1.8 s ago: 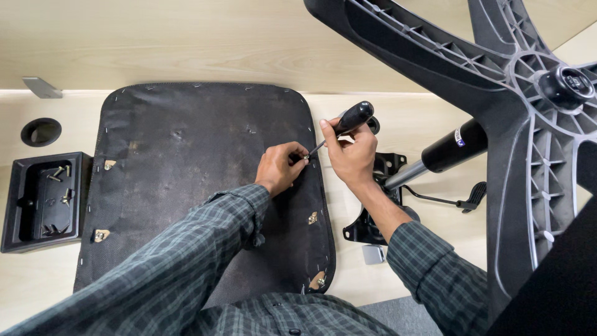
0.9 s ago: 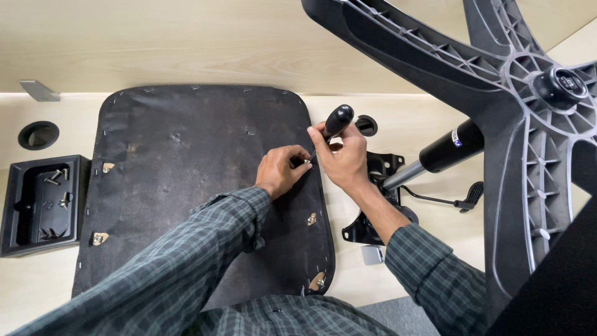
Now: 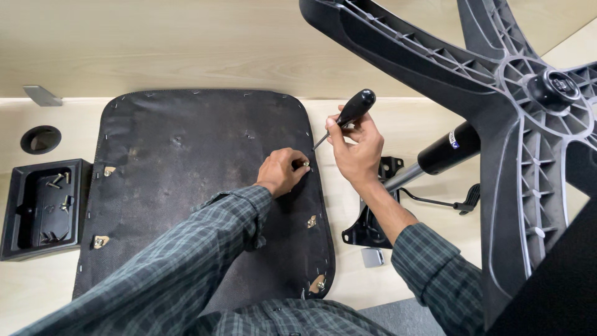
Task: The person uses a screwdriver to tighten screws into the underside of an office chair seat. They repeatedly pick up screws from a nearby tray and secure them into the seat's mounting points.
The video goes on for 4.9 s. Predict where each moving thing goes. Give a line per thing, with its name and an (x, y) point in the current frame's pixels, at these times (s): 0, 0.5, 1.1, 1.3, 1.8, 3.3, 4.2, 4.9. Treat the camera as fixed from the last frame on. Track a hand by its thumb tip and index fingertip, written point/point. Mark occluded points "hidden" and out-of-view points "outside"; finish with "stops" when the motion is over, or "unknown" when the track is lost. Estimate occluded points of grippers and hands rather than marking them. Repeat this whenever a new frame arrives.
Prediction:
black-handled screwdriver: (345, 117) (336, 125) (338, 127) (337, 126) (321, 124) (326, 133) (320, 125) (343, 118)
right hand: (330, 122)/(339, 109) (320, 130)/(328, 117) (322, 133)/(329, 119) (322, 133)/(329, 119) (307, 137)/(319, 126) (307, 134)/(320, 135) (303, 131)/(318, 129) (333, 129)/(335, 129)

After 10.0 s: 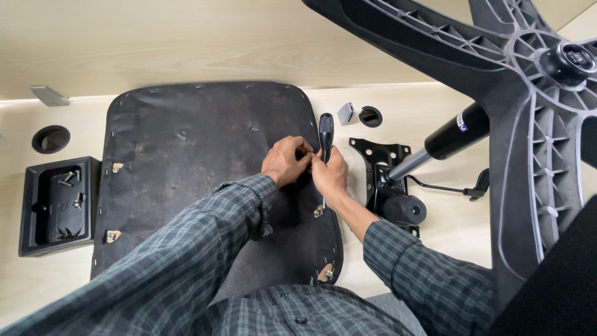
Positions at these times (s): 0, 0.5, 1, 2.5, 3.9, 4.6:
black-handled screwdriver: (326, 149) (325, 150) (326, 149) (329, 127) (328, 112) (325, 112)
right hand: (316, 157)/(318, 158) (317, 158)/(317, 157) (317, 157)/(318, 157) (325, 132)/(318, 135) (315, 118)/(326, 109) (313, 119)/(326, 108)

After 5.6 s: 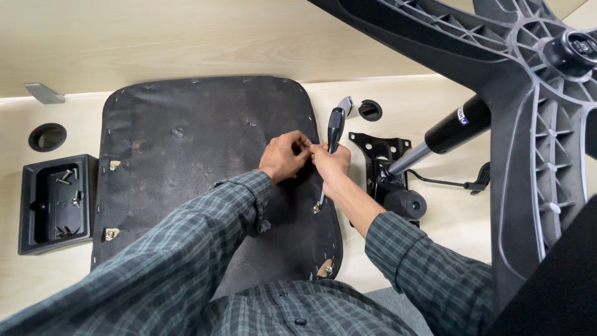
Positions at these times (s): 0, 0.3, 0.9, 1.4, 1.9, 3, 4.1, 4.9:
black-handled screwdriver: (333, 143) (331, 143) (329, 145) (329, 143) (329, 143) (330, 143) (342, 107) (318, 113)
right hand: (313, 148)/(315, 152) (311, 147)/(315, 152) (311, 150)/(317, 156) (312, 149)/(316, 153) (311, 148)/(317, 153) (312, 149)/(315, 152) (325, 110)/(330, 107) (302, 121)/(317, 117)

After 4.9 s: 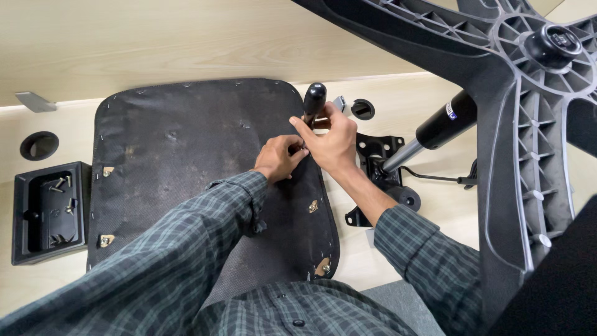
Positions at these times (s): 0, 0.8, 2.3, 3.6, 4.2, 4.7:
black-handled screwdriver: (310, 113) (310, 107) (319, 105) (320, 140) stops
right hand: (294, 121)/(309, 117) (300, 117)/(302, 110) (307, 117)/(317, 114) (304, 149)/(310, 156) stops

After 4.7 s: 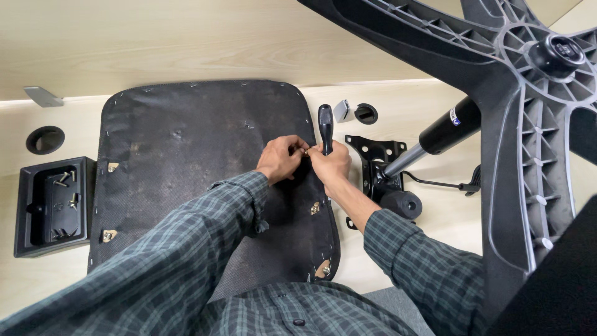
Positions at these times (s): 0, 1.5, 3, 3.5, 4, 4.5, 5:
black-handled screwdriver: (327, 141) (327, 142) (325, 110) (323, 113) (319, 111) (314, 111) (312, 106)
right hand: (311, 149)/(315, 152) (313, 148)/(315, 153) (310, 116)/(322, 95) (306, 115)/(325, 110) (303, 116)/(318, 112) (301, 116)/(305, 108) (302, 116)/(308, 112)

